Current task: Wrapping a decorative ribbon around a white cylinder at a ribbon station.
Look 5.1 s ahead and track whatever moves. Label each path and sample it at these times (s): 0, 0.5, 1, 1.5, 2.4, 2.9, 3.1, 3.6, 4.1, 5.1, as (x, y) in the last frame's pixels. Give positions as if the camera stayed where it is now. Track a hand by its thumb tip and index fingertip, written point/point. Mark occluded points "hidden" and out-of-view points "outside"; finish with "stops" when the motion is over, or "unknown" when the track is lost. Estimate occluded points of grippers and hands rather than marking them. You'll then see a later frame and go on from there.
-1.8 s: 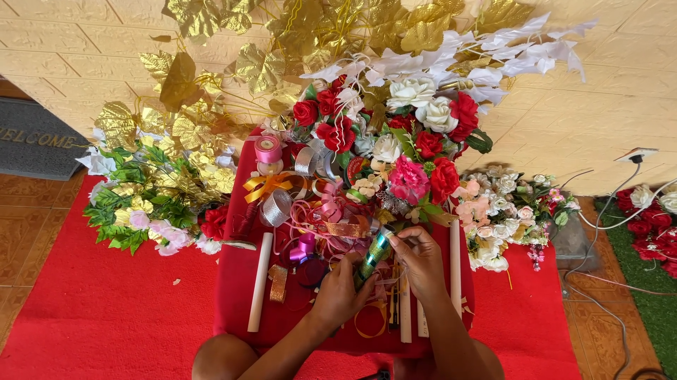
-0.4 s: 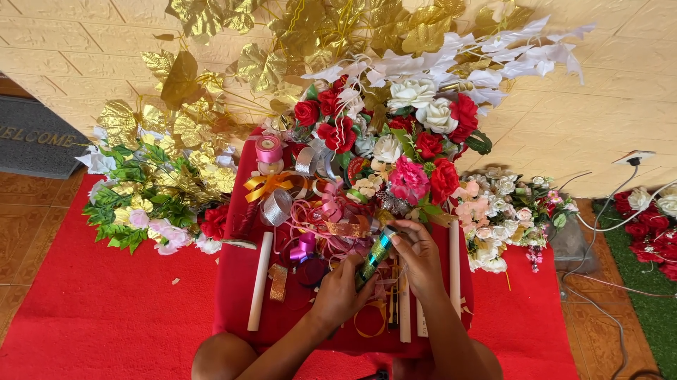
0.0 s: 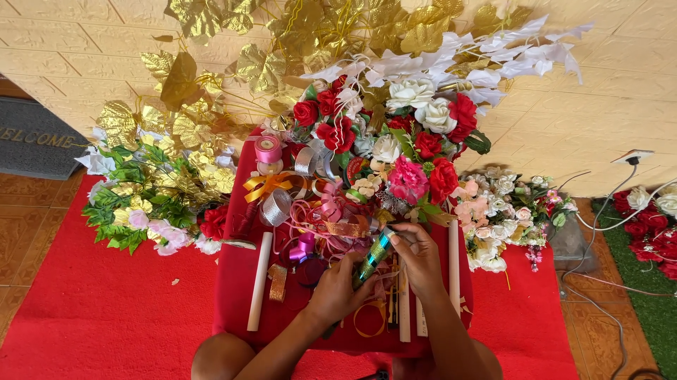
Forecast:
teal and gold wrapped cylinder: (361, 274) (351, 277) (349, 277) (343, 272) (346, 273) (349, 275) (349, 277) (354, 277) (360, 270) (355, 268)
thin sheer pale ribbon: (394, 234) (392, 239) (392, 236) (383, 236) (383, 237) (381, 237) (381, 236) (384, 235) (386, 236) (379, 237)
left hand: (370, 277)/(359, 256) (363, 284)/(360, 257) (361, 282)/(358, 255) (359, 272)/(356, 254) (358, 271)/(357, 255) (364, 277)/(361, 254) (364, 275)/(363, 253) (364, 267)/(370, 257) (362, 264)/(371, 251) (359, 262)/(366, 254)
right hand: (394, 240)/(395, 229) (399, 238)/(394, 226) (392, 240)/(394, 223) (391, 243)/(390, 238) (388, 245)/(385, 246) stops

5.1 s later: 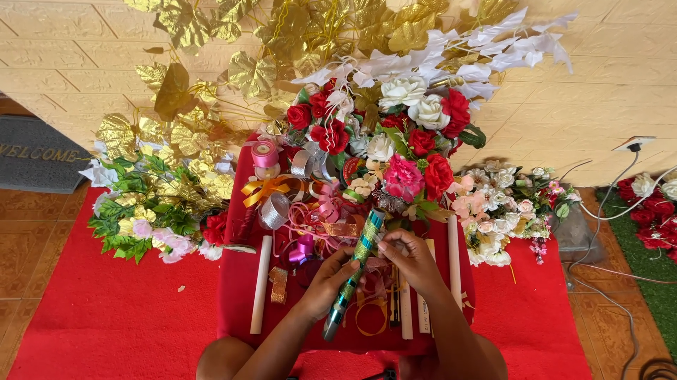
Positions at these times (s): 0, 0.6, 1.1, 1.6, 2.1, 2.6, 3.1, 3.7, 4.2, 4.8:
teal and gold wrapped cylinder: (354, 271) (359, 269) (358, 273) (352, 281) (347, 274) (345, 270) (342, 269) (347, 264) (342, 263) (341, 261)
thin sheer pale ribbon: (378, 239) (379, 241) (377, 245) (377, 247) (372, 242) (369, 241) stops
left hand: (358, 265)/(365, 257) (359, 265)/(369, 254) (356, 265)/(369, 252) (367, 280)/(367, 258) (359, 274)/(359, 254) (347, 261)/(355, 244) (355, 266)/(354, 245) (351, 263)/(357, 249) (350, 261)/(351, 247) (343, 256)/(350, 242)

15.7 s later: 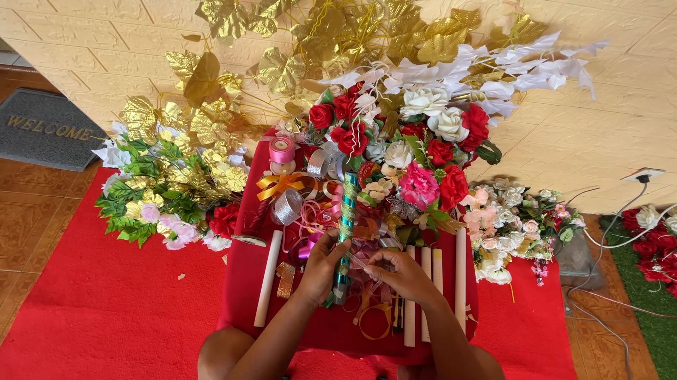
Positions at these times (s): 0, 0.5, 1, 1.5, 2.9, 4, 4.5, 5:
teal and gold wrapped cylinder: (346, 237) (350, 239) (349, 241) (348, 240) (358, 252) (348, 251) (330, 239) (335, 241)
left hand: (349, 242)/(347, 235) (347, 240)/(354, 235) (347, 239)/(353, 235) (348, 240)/(353, 234) (358, 247)/(363, 247) (371, 256)/(371, 247) (345, 237)/(338, 228) (349, 233)/(345, 251)

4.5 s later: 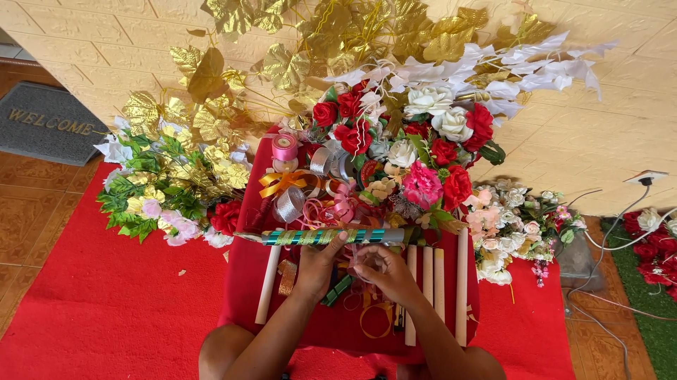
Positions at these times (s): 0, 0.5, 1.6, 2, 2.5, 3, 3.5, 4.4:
teal and gold wrapped cylinder: (332, 237) (337, 239) (327, 234) (326, 234) (332, 238) (337, 241) (347, 248) (349, 254)
thin sheer pale ribbon: (354, 253) (353, 254) (361, 253) (367, 252) (375, 251) (380, 250) (389, 253) (381, 253)
left hand: (348, 235)/(340, 227) (351, 232)/(347, 249) (340, 227)/(340, 240) (341, 226)/(341, 241) (360, 226)/(337, 261) (362, 234)/(353, 243) (370, 246)/(352, 269) (361, 253)/(358, 254)
right hand: (358, 269)/(358, 255) (356, 261)/(364, 262) (364, 261)/(358, 266) (376, 260)/(368, 266) (394, 256)/(383, 257) (406, 250)/(393, 247) (429, 244)/(403, 233) (392, 247)/(384, 231)

